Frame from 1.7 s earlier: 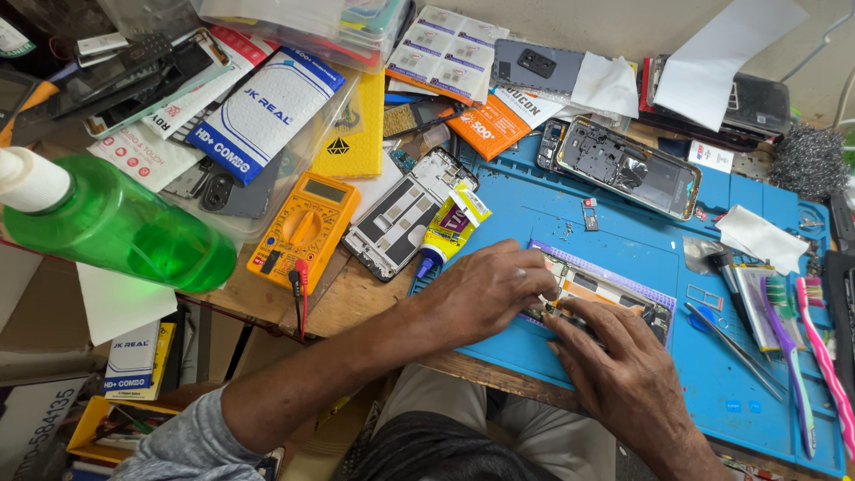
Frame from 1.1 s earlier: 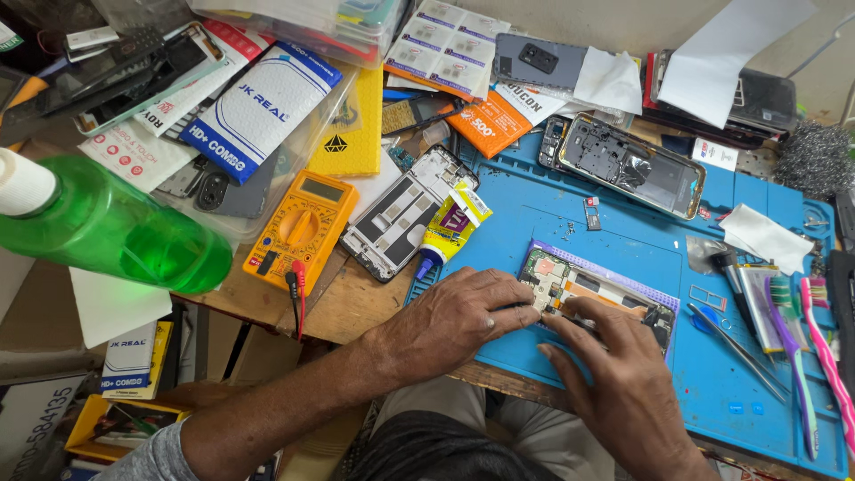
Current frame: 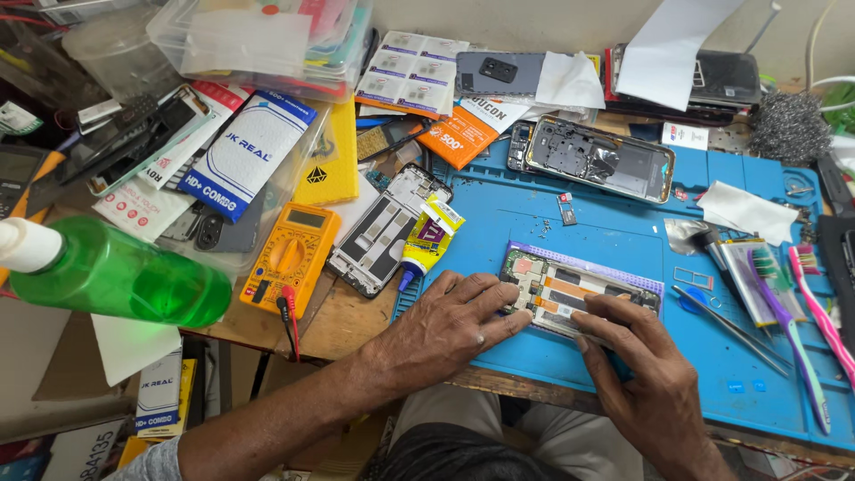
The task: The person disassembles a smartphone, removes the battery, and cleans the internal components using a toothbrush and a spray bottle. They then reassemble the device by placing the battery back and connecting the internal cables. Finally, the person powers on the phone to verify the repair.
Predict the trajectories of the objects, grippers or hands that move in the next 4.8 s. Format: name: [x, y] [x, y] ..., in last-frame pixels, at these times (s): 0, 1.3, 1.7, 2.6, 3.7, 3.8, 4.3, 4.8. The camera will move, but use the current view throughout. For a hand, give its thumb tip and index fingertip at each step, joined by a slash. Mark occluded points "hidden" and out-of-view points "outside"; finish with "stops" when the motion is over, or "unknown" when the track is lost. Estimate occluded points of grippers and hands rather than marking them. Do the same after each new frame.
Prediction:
Vivo smartphone with open back: [580, 295] [578, 296] [579, 294] [583, 313] stops
silver phone battery: [759, 282] [759, 282] [759, 282] [759, 282] [804, 263] outside [629, 450] [750, 352]
purple toothbrush: [792, 335] [792, 335] [792, 335] [826, 362] outside outside stops
left hand: [487, 340]/[525, 314] [485, 339]/[521, 314] [483, 330]/[515, 297] [525, 353]/[543, 324] [495, 331]/[484, 282] [504, 352]/[502, 303] [595, 439]/[611, 420] [655, 342]/[621, 293]
right hand: [580, 345]/[579, 316] [599, 356]/[601, 311] [572, 360]/[572, 314] [791, 298]/[805, 278] [794, 267]/[812, 254] [826, 273]/[829, 252] outside/[653, 391] [765, 387]/[766, 345]

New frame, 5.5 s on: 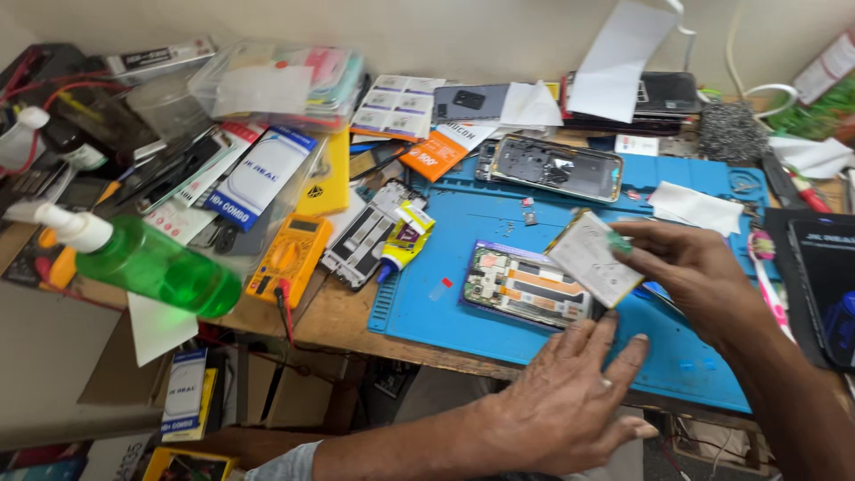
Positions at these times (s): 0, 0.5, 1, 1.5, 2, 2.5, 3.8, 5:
Vivo smartphone with open back: [532, 287] [530, 277] [540, 292] [531, 296] [536, 272] [553, 291] [559, 303] [557, 307]
silver phone battery: [593, 258] [551, 280] [549, 292] [545, 300] [547, 282] [560, 310] [558, 322] [555, 327]
left hand: [648, 431]/[637, 335] [649, 433]/[634, 332] [518, 332]/[518, 280] [480, 319]/[478, 244] [493, 303]/[479, 262] [543, 289]/[550, 278] [551, 303]/[560, 283] [550, 304]/[560, 282]
right hand: [623, 258]/[612, 234] [561, 264]/[547, 252] [557, 277]/[546, 261] [549, 322]/[545, 267] [539, 323]/[567, 235] [582, 281]/[572, 273] [601, 271]/[586, 270] [595, 275]/[585, 272]

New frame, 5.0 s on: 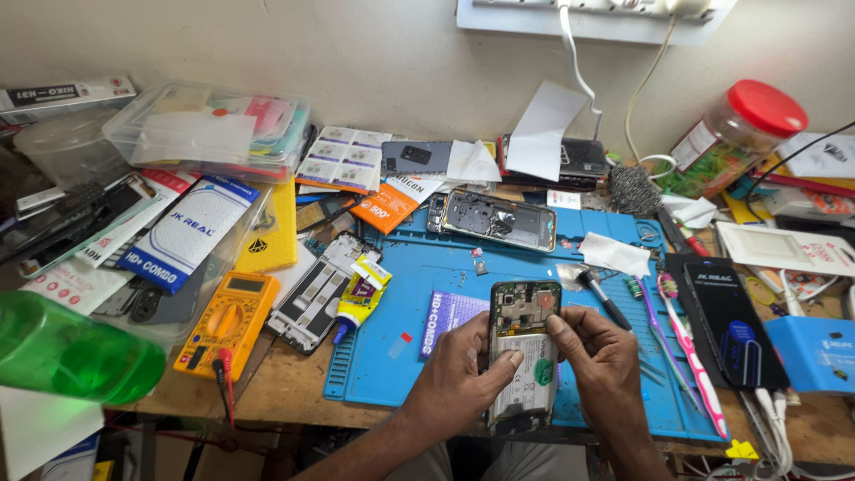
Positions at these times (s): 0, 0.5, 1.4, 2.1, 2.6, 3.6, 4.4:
Vivo smartphone with open back: [524, 355] [519, 351] [511, 336] [514, 333] [505, 323] [514, 329] [511, 333]
silver phone battery: [524, 375] [518, 371] [513, 354] [517, 350] [513, 341] hidden hidden
left hand: [520, 353]/[526, 331] [525, 340]/[527, 324] [502, 328]/[509, 314] [498, 333]/[508, 315] [502, 334]/[498, 308] [507, 309]/[503, 291] [507, 317]/[502, 291]
right hand: [552, 322]/[542, 319] [547, 323]/[538, 323] [539, 347]/[532, 326] [546, 335]/[535, 318] [508, 369]/[542, 311] [543, 335]/[536, 330] [542, 341]/[534, 337]

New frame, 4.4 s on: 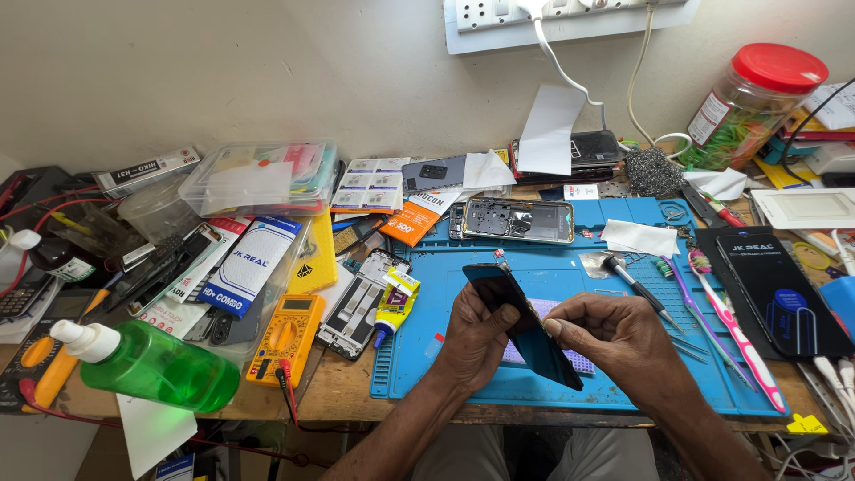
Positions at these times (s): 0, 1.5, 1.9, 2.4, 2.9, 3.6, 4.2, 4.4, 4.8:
Vivo smartphone with open back: [522, 326] [520, 327] [520, 328] [521, 329] [517, 312] [540, 256] [528, 203] [529, 213] [525, 221]
left hand: [514, 310]/[509, 287] [517, 312]/[510, 293] [516, 312]/[509, 292] [516, 313]/[512, 295] [505, 298]/[498, 274] [519, 272]/[519, 260] [507, 221]/[506, 220] [506, 223]/[508, 222] [508, 226]/[497, 204]
right hand: [555, 331]/[548, 328] [555, 334]/[548, 329] [555, 334]/[547, 329] [556, 334]/[549, 330] [542, 351]/[545, 319] [553, 287]/[547, 272] [539, 231]/[534, 218] [538, 235]/[533, 224] [536, 242]/[531, 232]

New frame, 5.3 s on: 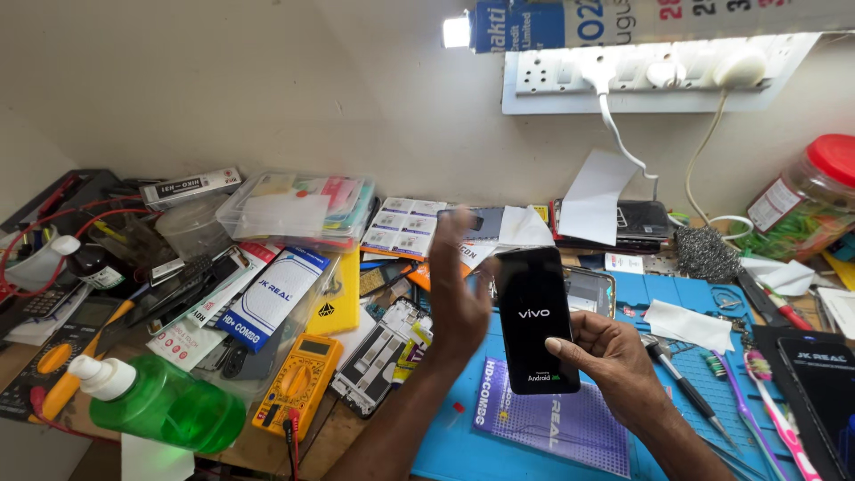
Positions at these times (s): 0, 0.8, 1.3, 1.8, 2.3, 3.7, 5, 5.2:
Vivo smartphone with open back: [536, 321] [556, 303] [557, 308] [555, 305] [565, 303] [545, 290] [538, 296] [540, 298]
left hand: [507, 265]/[484, 220] [563, 388]/[570, 315] [583, 255]/[587, 236] [527, 188]/[529, 208] [547, 324]/[555, 318] [525, 307]/[541, 309] [504, 285]/[523, 315] [528, 309]/[534, 302]
right hand: [554, 346]/[547, 333] [574, 329]/[567, 313] [566, 335]/[560, 320] [571, 334]/[565, 315] [583, 330]/[574, 310] [569, 337]/[562, 301] [564, 333]/[557, 323] [564, 333]/[555, 324]

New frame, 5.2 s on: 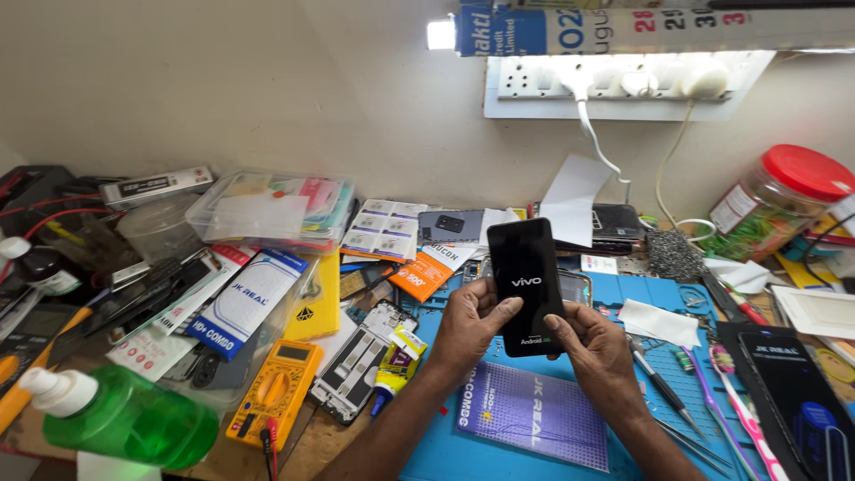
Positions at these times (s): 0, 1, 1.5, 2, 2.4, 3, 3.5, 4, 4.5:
Vivo smartphone with open back: [528, 287] [586, 295] [526, 262] [468, 232] [467, 231] [469, 232] [471, 232] [524, 274] [510, 284]
left hand: [518, 298]/[523, 291] [467, 253]/[486, 248] [508, 280]/[515, 265] [455, 255]/[456, 246] [455, 255]/[458, 249] [455, 255]/[459, 246] [457, 256]/[460, 247] [502, 281]/[511, 274] [465, 263]/[527, 266]
right hand: [550, 322]/[541, 313] [611, 298]/[599, 293] [556, 276]/[552, 257] [530, 326]/[520, 311] [529, 329]/[520, 317] [530, 331]/[521, 319] [528, 327]/[516, 317] [554, 290]/[542, 277] [529, 306]/[524, 293]

